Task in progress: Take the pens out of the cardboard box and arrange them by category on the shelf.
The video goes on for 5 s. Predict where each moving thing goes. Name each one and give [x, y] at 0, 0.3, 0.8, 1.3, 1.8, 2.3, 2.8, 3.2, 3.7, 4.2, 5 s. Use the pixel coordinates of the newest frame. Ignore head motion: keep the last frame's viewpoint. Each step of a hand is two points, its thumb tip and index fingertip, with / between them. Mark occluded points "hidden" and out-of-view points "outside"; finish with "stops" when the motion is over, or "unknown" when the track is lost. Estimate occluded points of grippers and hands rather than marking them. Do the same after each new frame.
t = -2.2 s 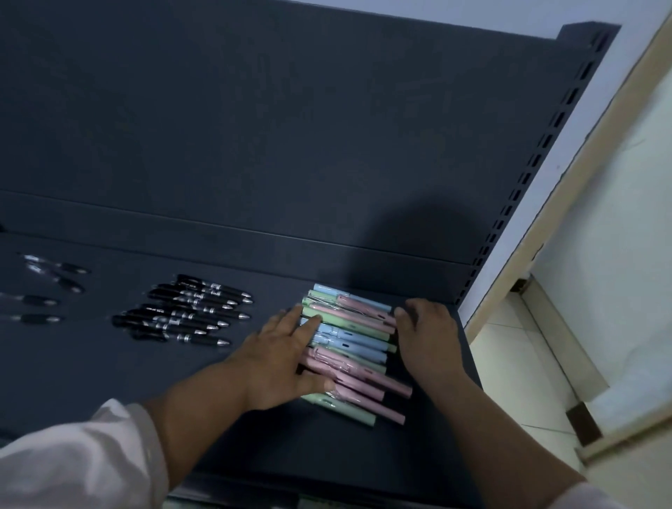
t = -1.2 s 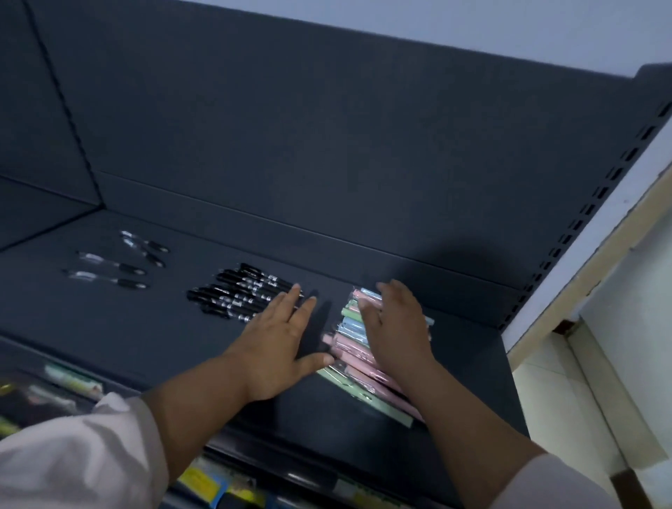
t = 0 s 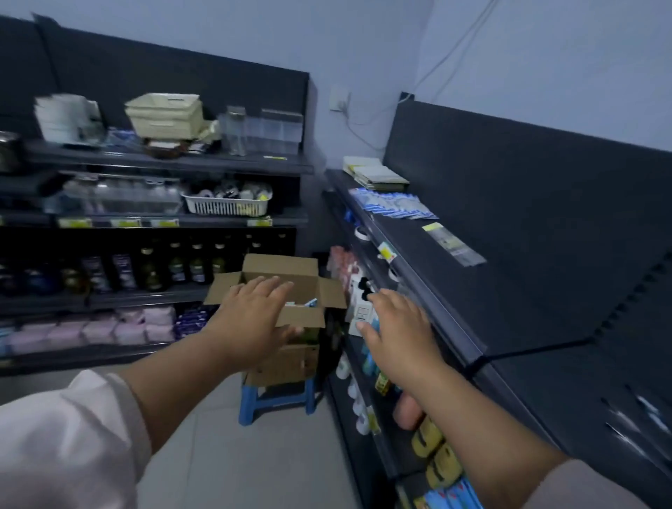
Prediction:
pair of green and pink pens: hidden hidden hidden hidden hidden hidden [273, 302] [269, 282] [269, 244] [297, 199] [397, 229]
bunch of two pink pens and one green pen: hidden hidden hidden hidden hidden hidden [282, 309] [286, 292] [294, 242] [332, 192] [447, 229]
light blue pen: hidden hidden hidden hidden hidden hidden hidden [273, 277] [277, 239] [310, 196] [411, 220]
clear gel pen with black grip: hidden hidden hidden hidden hidden hidden hidden [276, 275] [272, 236] [307, 195] [415, 225]
left hand: [306, 320]/[295, 272] [288, 275]/[277, 243] [280, 242]/[270, 226] [269, 259]/[264, 248] [275, 300]/[272, 289] [271, 311]/[271, 303] [274, 304]/[273, 303] [275, 287]/[275, 286] [278, 233]/[282, 232] [317, 192]/[318, 193] [436, 218]/[431, 230]
right hand: [359, 317]/[368, 288] [329, 272]/[336, 253] [313, 249]/[317, 234] [292, 261]/[295, 250] [284, 301]/[286, 292] [285, 313]/[285, 303] [285, 314]/[286, 305] [289, 298]/[289, 296] [290, 250]/[288, 248] [325, 195]/[324, 196] [440, 241]/[444, 236]

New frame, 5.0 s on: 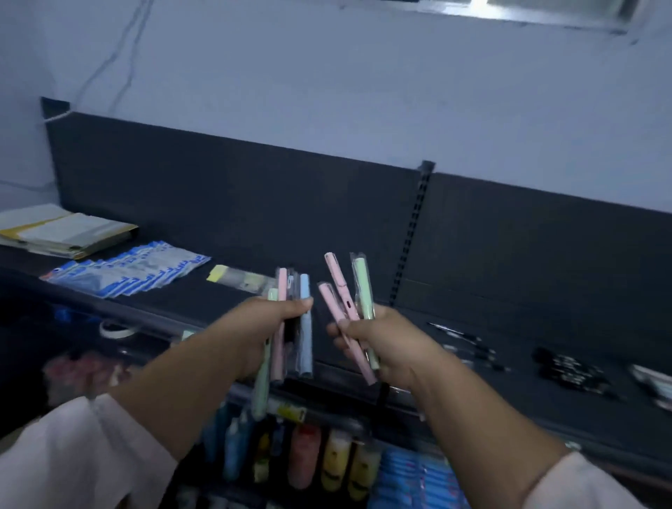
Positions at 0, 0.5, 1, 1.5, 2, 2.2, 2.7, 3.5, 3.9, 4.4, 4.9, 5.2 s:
pair of green and pink pens: [272, 338] [596, 459] outside outside outside outside [667, 415] outside outside [659, 385] [566, 377] [514, 383]
bunch of two pink pens and one green pen: [355, 315] [671, 405] outside outside outside outside outside outside stops
light blue pen: [304, 324] [655, 473] outside outside outside outside outside stops
clear gel pen with black grip: [292, 320] [599, 437] outside outside [668, 414] [662, 409] [646, 400] outside outside [661, 372] [568, 348] [531, 342]
left hand: [318, 302]/[311, 315] outside/[664, 448] outside outside outside outside outside outside outside outside [573, 351]/[572, 352] [511, 350]/[519, 356]
right hand: [338, 325]/[333, 315] outside/[669, 404] outside outside outside outside outside outside outside outside [596, 344]/[598, 338] [536, 331]/[537, 335]

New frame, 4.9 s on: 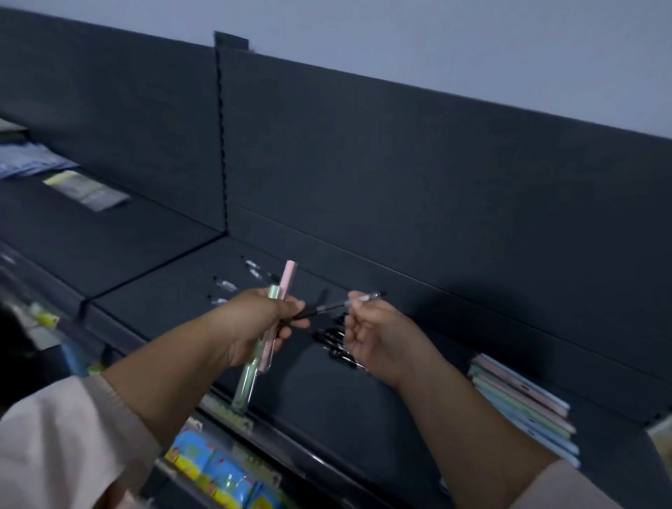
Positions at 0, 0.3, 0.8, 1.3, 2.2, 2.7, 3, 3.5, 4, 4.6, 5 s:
pair of green and pink pens: [266, 336] [192, 327] [166, 319] [232, 343] [541, 422] [533, 424] hidden hidden hidden hidden hidden
clear gel pen with black grip: [334, 306] [299, 292] [240, 326] [238, 326] [235, 325] [235, 325] [235, 325] [235, 325] [235, 325] hidden hidden
left hand: [304, 306]/[300, 307] [219, 289]/[224, 297] [195, 284]/[206, 296] [282, 322]/[280, 328] [501, 399]/[495, 389] [485, 404]/[487, 396] [401, 372]/[393, 345] outside outside outside outside
right hand: [347, 304]/[348, 296] [287, 275]/[277, 278] [242, 305]/[239, 289] [268, 295]/[255, 294] [597, 443]/[597, 444] [584, 431]/[587, 431] [471, 367]/[470, 355] [10, 349]/[33, 317] outside outside outside

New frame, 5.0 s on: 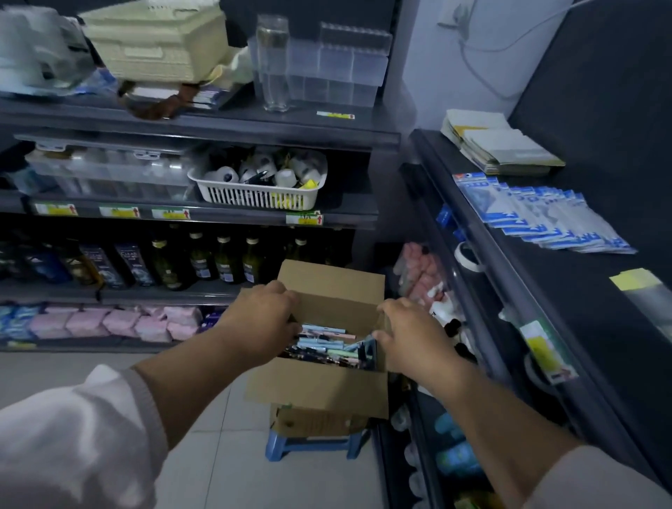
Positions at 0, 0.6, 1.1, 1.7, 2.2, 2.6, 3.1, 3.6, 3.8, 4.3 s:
bunch of light blue pens: hidden [325, 342] [325, 342] [325, 340] [312, 304] [308, 268] [366, 168] [573, 92] outside hidden
light blue pen: hidden hidden hidden [329, 340] [328, 312] [344, 276] [406, 200] [613, 197] outside hidden
left hand: [301, 320]/[300, 298] [317, 319]/[317, 307] [320, 352]/[320, 335] [319, 350]/[322, 336] [314, 319]/[311, 321] [322, 270]/[322, 281] [380, 172]/[387, 186] [563, 136]/[559, 147] outside unknown
right hand: [372, 325]/[377, 303] [339, 332]/[340, 319] [333, 355]/[335, 341] [330, 349]/[332, 340] [319, 321]/[319, 302] [331, 272]/[328, 266] [412, 218]/[400, 206] outside outside unknown

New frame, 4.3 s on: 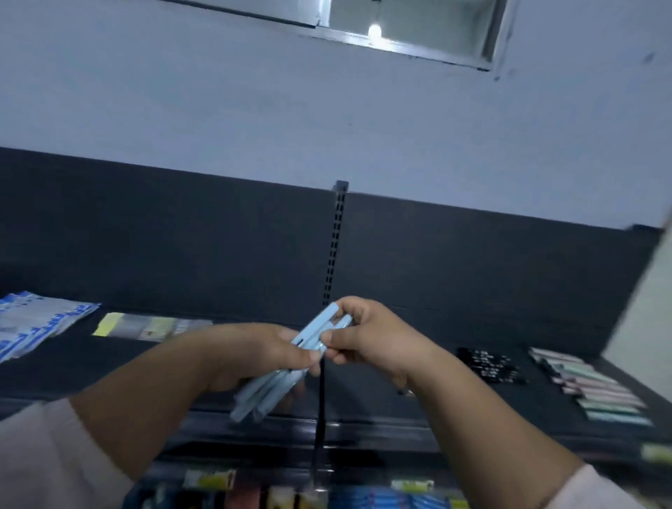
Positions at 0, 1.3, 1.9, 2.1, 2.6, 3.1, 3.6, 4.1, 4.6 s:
bunch of light blue pens: [289, 362] [631, 373] [597, 344] [583, 341] [568, 347] [602, 345] hidden hidden hidden
light blue pen: [302, 362] [623, 365] [583, 342] [567, 340] [552, 350] hidden hidden hidden hidden
left hand: [324, 356]/[316, 373] [605, 364]/[608, 359] [568, 344]/[568, 338] [552, 343]/[554, 339] [544, 348]/[534, 348] [531, 342]/[511, 326] [469, 483]/[427, 451] unknown
right hand: [320, 338]/[321, 329] [662, 375]/[660, 377] [605, 351]/[603, 347] [587, 345]/[585, 344] [570, 351]/[565, 349] [546, 331]/[537, 325] [480, 423]/[449, 402] outside outside

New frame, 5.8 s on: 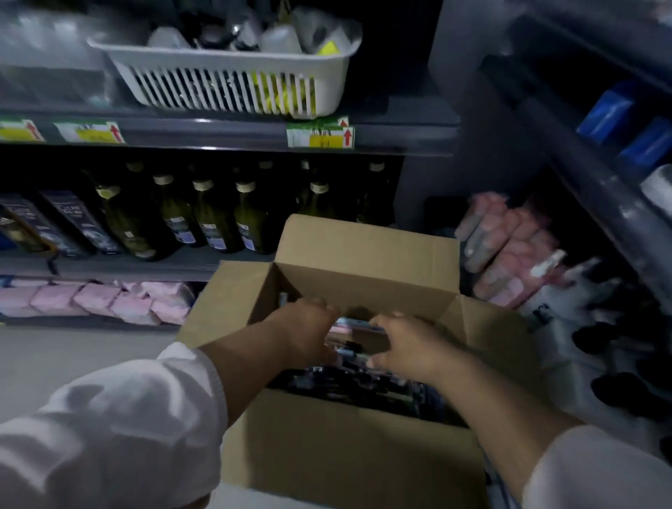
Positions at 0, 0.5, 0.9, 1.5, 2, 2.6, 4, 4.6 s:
bunch of clear and black gel pens: hidden hidden [339, 345] [321, 305] [310, 306] [331, 228] hidden hidden
bunch of black pens: hidden hidden hidden [334, 361] [332, 366] [409, 242] hidden hidden
left hand: [341, 357]/[337, 319] [327, 383]/[334, 349] [330, 353]/[338, 329] [313, 316]/[314, 318] [317, 312]/[319, 313] [357, 234]/[357, 238] unknown
right hand: [365, 361]/[368, 325] [358, 380]/[353, 333] [355, 382]/[350, 337] [339, 384]/[339, 341] [344, 377]/[341, 366] [390, 253]/[387, 250] unknown

